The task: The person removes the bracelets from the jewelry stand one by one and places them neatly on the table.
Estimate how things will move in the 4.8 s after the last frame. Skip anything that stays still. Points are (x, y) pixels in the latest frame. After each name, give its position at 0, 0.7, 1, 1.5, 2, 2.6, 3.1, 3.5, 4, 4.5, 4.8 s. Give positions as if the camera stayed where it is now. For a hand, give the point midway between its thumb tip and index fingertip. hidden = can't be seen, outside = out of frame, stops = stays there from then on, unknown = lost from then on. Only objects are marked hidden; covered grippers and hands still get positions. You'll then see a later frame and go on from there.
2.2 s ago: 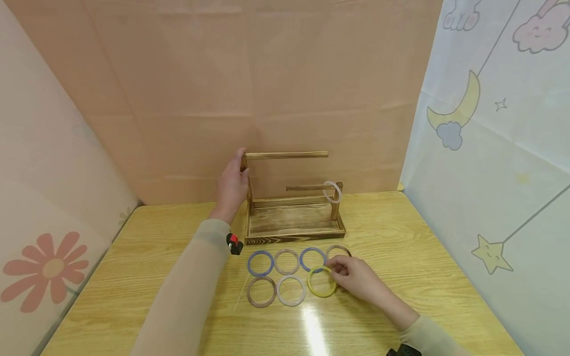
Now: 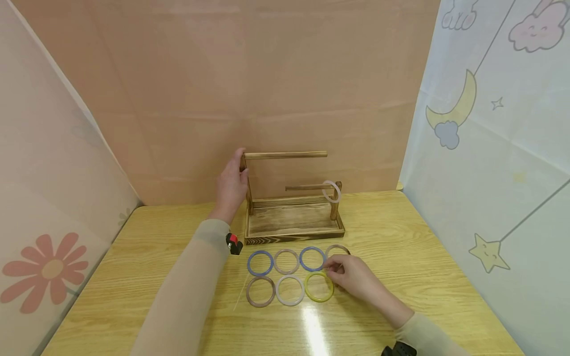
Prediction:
right hand: (329, 275) (334, 247) (336, 233) (342, 215) (345, 200) (345, 192) (343, 190) stops

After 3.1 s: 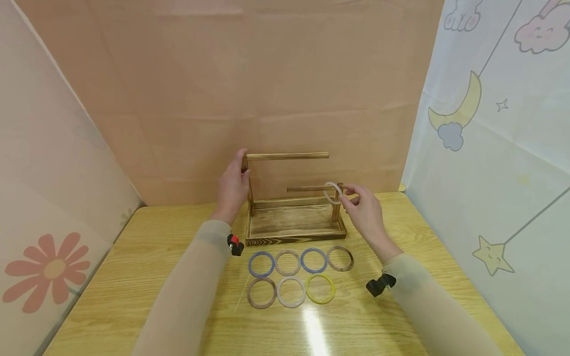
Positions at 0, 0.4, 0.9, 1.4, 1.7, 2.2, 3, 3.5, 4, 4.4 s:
pale pink bracelet: (332, 193) (333, 194) (333, 193) (331, 193) (331, 193) (331, 193) (322, 192) (314, 191) (307, 191) (300, 191)
right hand: (346, 192) (346, 193) (346, 194) (343, 195) (343, 195) (342, 194) (332, 191) (324, 191) (316, 191) (310, 191)

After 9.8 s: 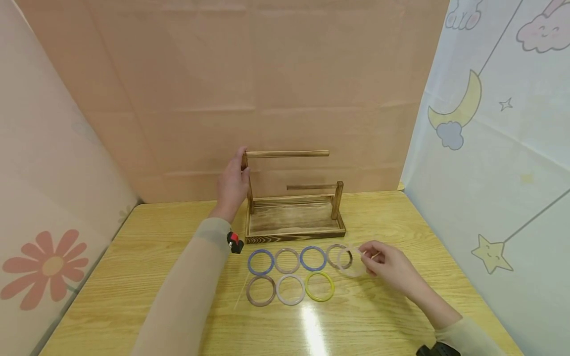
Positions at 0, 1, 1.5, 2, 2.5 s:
pale pink bracelet: (352, 262) (352, 283) stops
right hand: (366, 258) (362, 276) (359, 278) stops

